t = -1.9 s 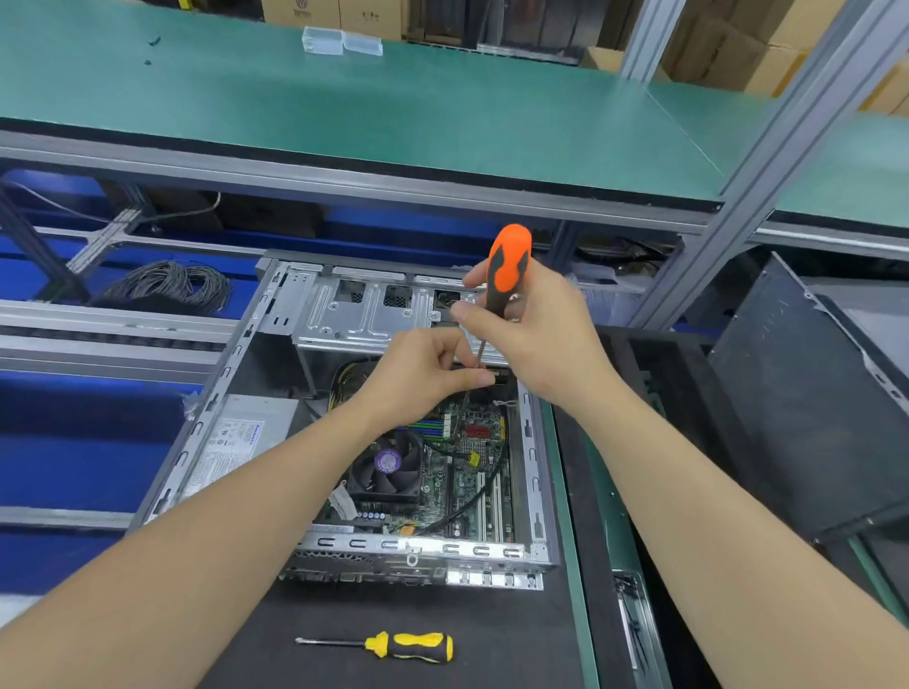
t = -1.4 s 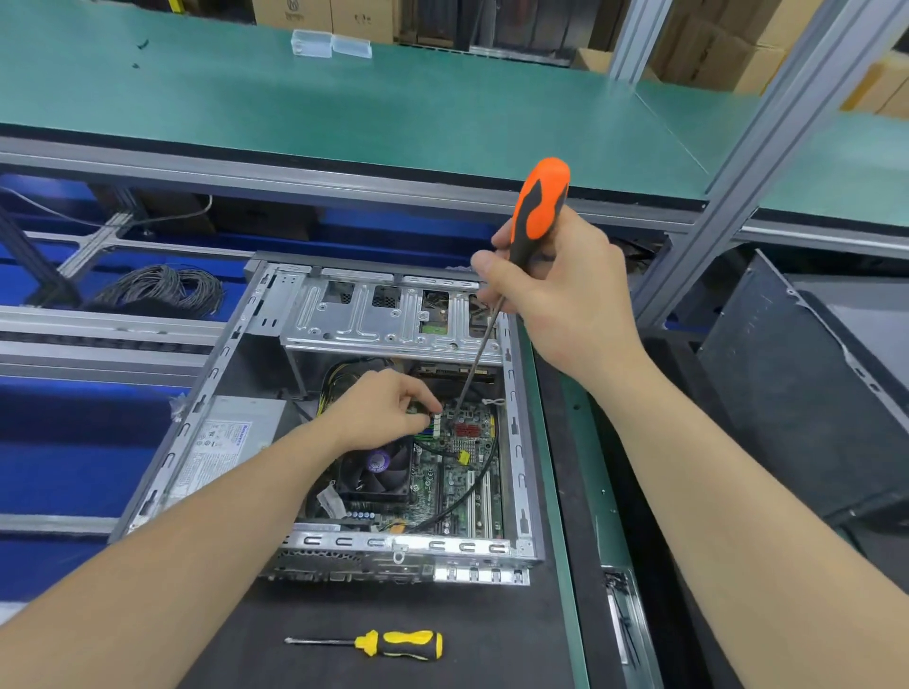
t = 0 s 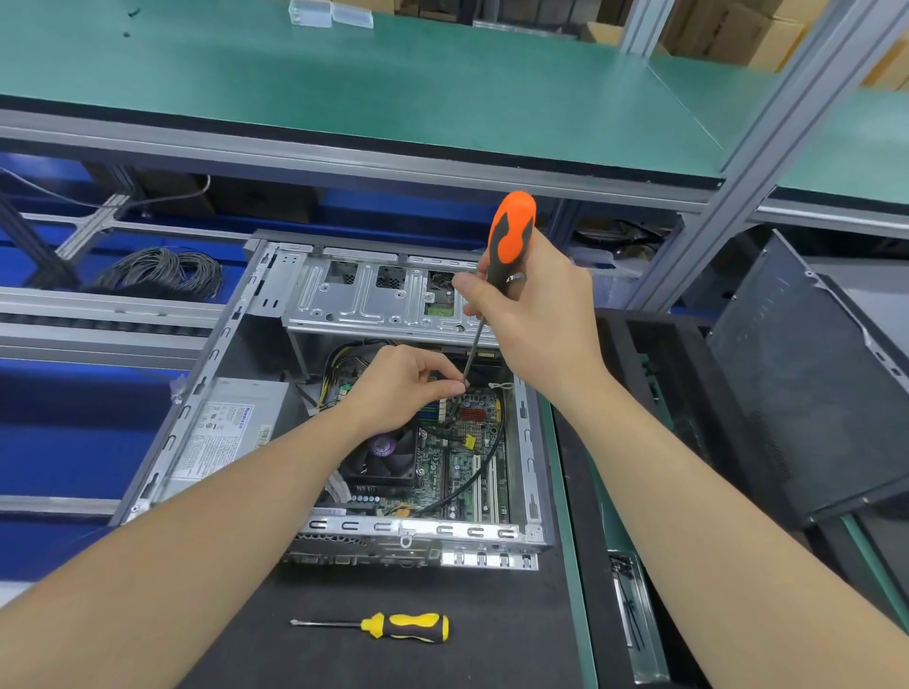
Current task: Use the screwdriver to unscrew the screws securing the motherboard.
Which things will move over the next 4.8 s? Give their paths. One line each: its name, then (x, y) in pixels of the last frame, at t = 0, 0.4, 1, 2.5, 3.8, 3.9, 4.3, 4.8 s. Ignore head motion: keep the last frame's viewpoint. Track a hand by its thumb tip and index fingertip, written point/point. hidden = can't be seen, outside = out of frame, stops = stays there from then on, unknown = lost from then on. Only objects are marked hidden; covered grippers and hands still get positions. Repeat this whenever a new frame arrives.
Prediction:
orange and black long screwdriver: (498, 274) (481, 267) (516, 250) (535, 294) (538, 308) (538, 306) (536, 303) (534, 315)
left hand: (464, 381)/(463, 383) (465, 384)/(456, 388) (446, 401)/(457, 387) (518, 359)/(526, 358) (527, 369)/(527, 369) (526, 370)/(524, 369) (530, 349)/(546, 340) (551, 344)/(512, 344)
right hand: (461, 272)/(488, 273) (468, 291)/(480, 259) (476, 258)/(494, 245) (498, 298)/(518, 296) (501, 220)/(563, 241) (504, 229)/(550, 237) (556, 276)/(507, 301) (506, 221)/(557, 243)

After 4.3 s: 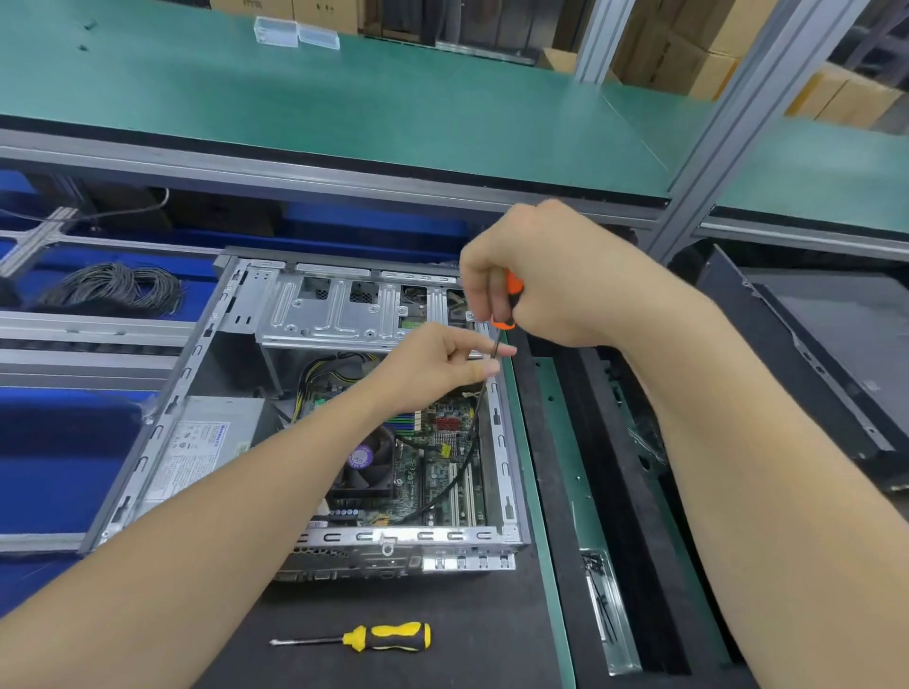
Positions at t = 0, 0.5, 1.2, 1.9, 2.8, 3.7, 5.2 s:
orange and black long screwdriver: (506, 315) (504, 326) (491, 286) (505, 299) (485, 287) (532, 197) (436, 307)
left hand: (501, 358)/(516, 349) (520, 354)/(485, 354) (499, 354)/(507, 357) (503, 363)/(513, 354) (495, 377)/(479, 352) (444, 418)/(435, 417) (437, 419)/(437, 434)
right hand: (523, 291)/(479, 314) (476, 241)/(523, 260) (475, 311)/(464, 302) (514, 314)/(473, 298) (480, 300)/(478, 273) (520, 217)/(530, 186) (428, 312)/(439, 288)

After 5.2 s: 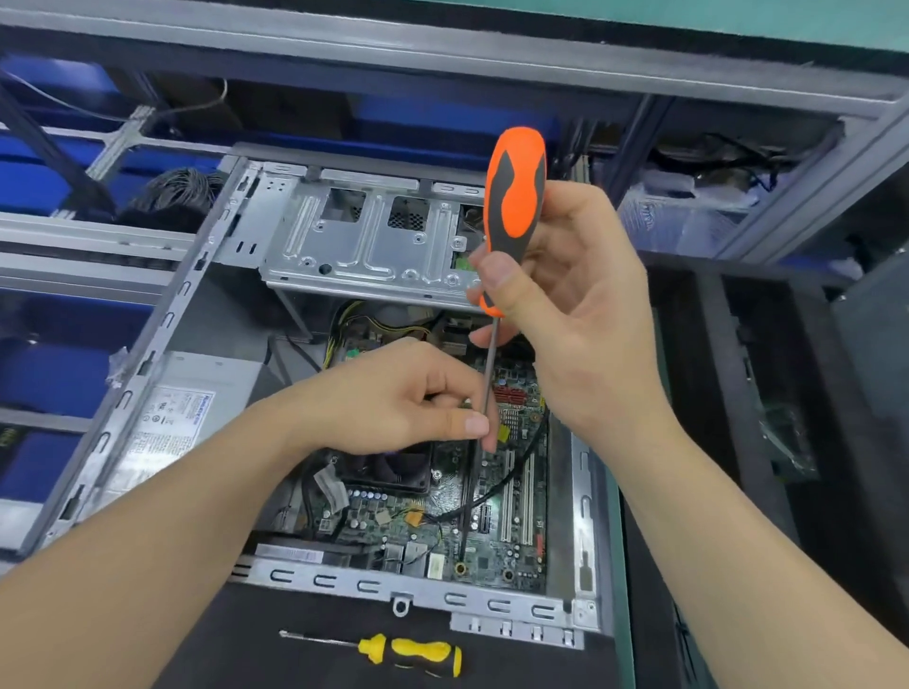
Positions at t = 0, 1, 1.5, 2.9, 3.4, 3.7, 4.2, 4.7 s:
orange and black long screwdriver: (504, 249) (506, 272) (505, 272) (507, 280) (507, 280) (493, 318) (498, 368) (524, 513)
left hand: (491, 419)/(491, 440) (492, 439)/(492, 454) (494, 441)/(497, 455) (495, 450)/(496, 462) (498, 451)/(500, 462) (478, 490)/(466, 499) (453, 517)/(462, 556) (515, 534)/(431, 505)
right hand: (490, 259)/(512, 217) (489, 286)/(515, 233) (487, 288)/(513, 231) (487, 296)/(519, 241) (488, 300)/(515, 239) (474, 337)/(477, 263) (399, 411)/(524, 406) (611, 478)/(533, 583)

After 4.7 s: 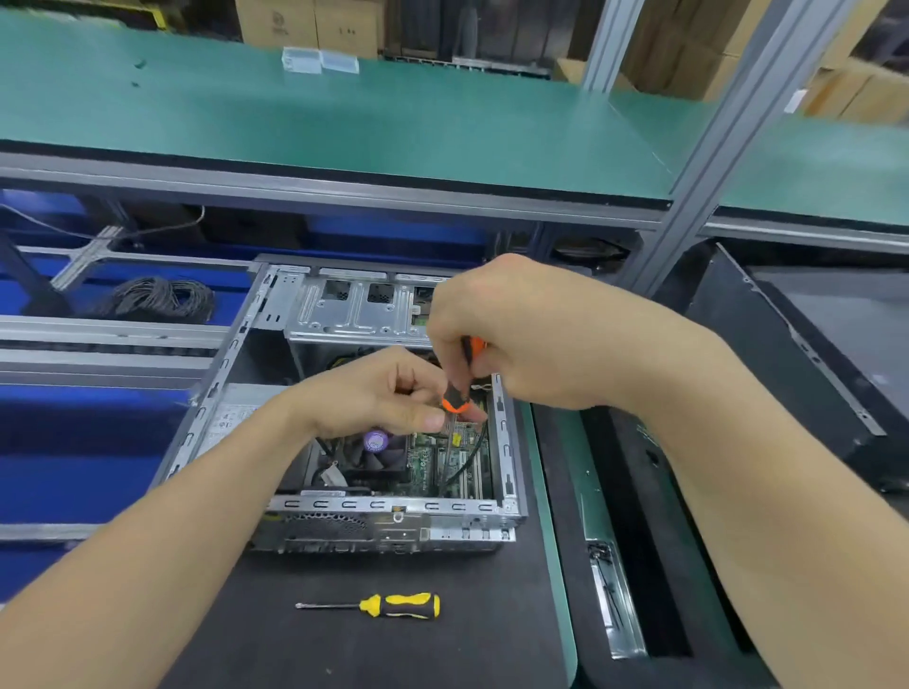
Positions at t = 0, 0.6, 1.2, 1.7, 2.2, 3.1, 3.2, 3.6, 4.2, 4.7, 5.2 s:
orange and black long screwdriver: (457, 395) (461, 394) (465, 394) (467, 409) (484, 384) (443, 355) (443, 359) (474, 271) (515, 215) (472, 250) (433, 304)
left hand: (457, 421)/(414, 422) (476, 430)/(465, 420) (460, 433)/(451, 450) (470, 451)/(422, 433) (464, 442)/(478, 443) (465, 452)/(413, 439) (460, 450)/(422, 436) (402, 417)/(422, 419) (421, 444)/(414, 445) (413, 404)/(411, 406) (466, 396)/(472, 417)
right hand: (484, 362)/(457, 388) (374, 340)/(473, 337) (498, 380)/(446, 406) (398, 334)/(492, 344) (519, 364)/(475, 402) (429, 380)/(425, 346) (416, 382)/(421, 363) (454, 287)/(456, 284) (493, 224)/(495, 233) (456, 264)/(457, 259) (421, 312)/(422, 310)

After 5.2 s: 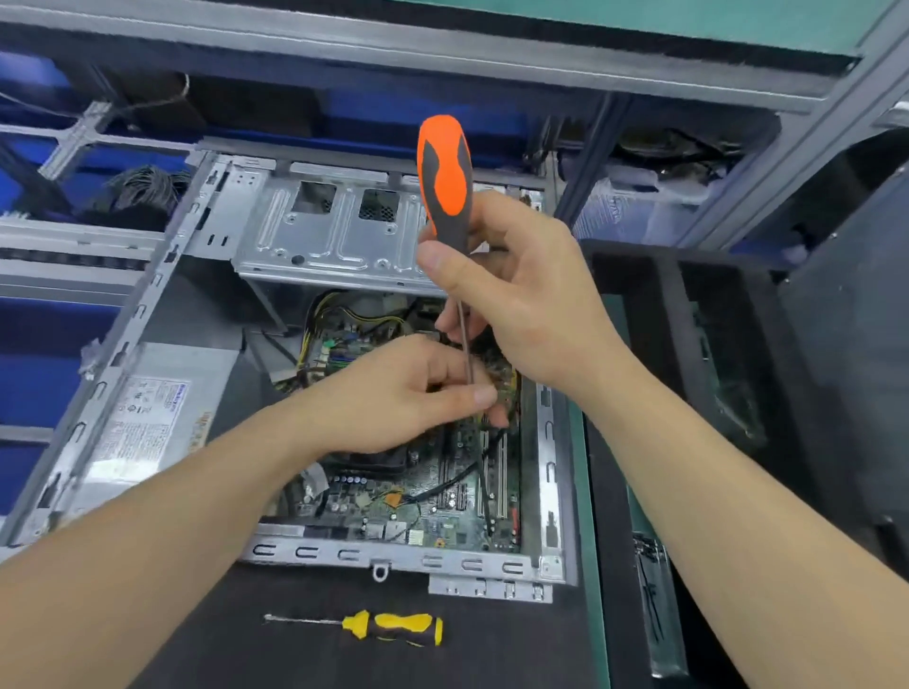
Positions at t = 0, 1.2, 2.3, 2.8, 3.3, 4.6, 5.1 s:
orange and black long screwdriver: (452, 234) (462, 261) (479, 333) (495, 332) (487, 332) (488, 340) (499, 373)
left hand: (498, 388)/(503, 416) (505, 407)/(495, 443) (503, 480)/(511, 480) (502, 478)/(501, 488) (498, 478)/(495, 486) (499, 481)/(496, 485) (483, 469)/(504, 466)
right hand: (429, 250)/(433, 245) (438, 278)/(442, 272) (457, 361)/(439, 334) (470, 365)/(454, 329) (463, 358)/(450, 327) (462, 369)/(449, 337) (483, 417)/(472, 350)

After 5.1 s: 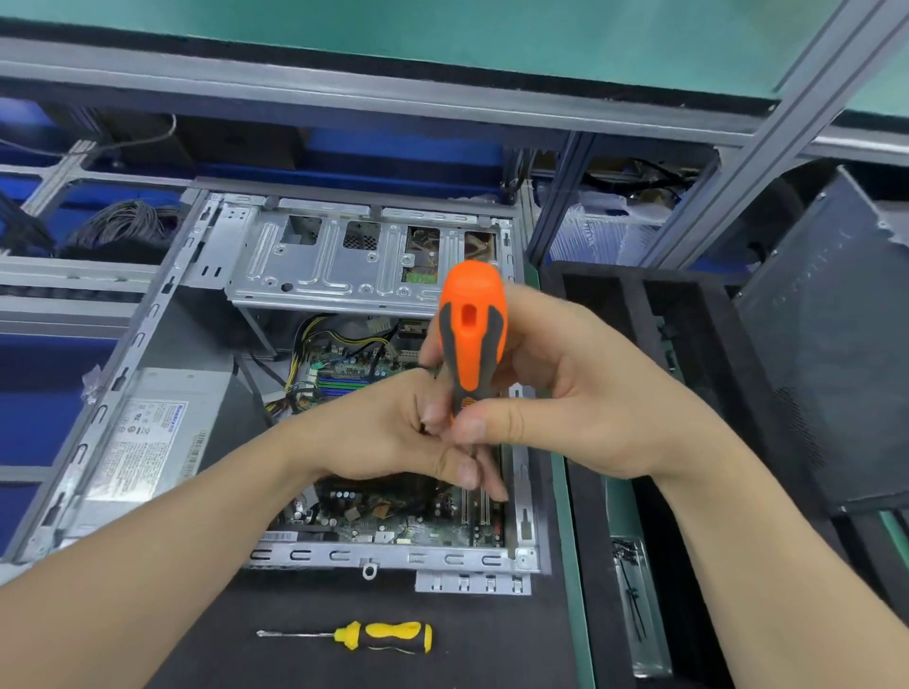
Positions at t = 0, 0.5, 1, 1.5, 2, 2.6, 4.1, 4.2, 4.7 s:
orange and black long screwdriver: (472, 381) (502, 429) (556, 466) (554, 479) (553, 478) (525, 458) (476, 328) (489, 283) (571, 140)
left hand: (462, 472)/(481, 468) (527, 504)/(515, 514) (532, 474)/(539, 508) (560, 517)/(479, 494) (545, 497)/(567, 489) (523, 523)/(484, 469) (428, 407)/(435, 432) (424, 415)/(434, 437) (425, 470)/(426, 453)
right hand: (455, 416)/(444, 359) (431, 346)/(561, 364) (660, 484)/(589, 518) (475, 343)/(676, 411) (556, 545)/(533, 419) (461, 411)/(591, 411) (455, 356)/(462, 349) (468, 309)/(471, 304) (539, 158)/(532, 173)

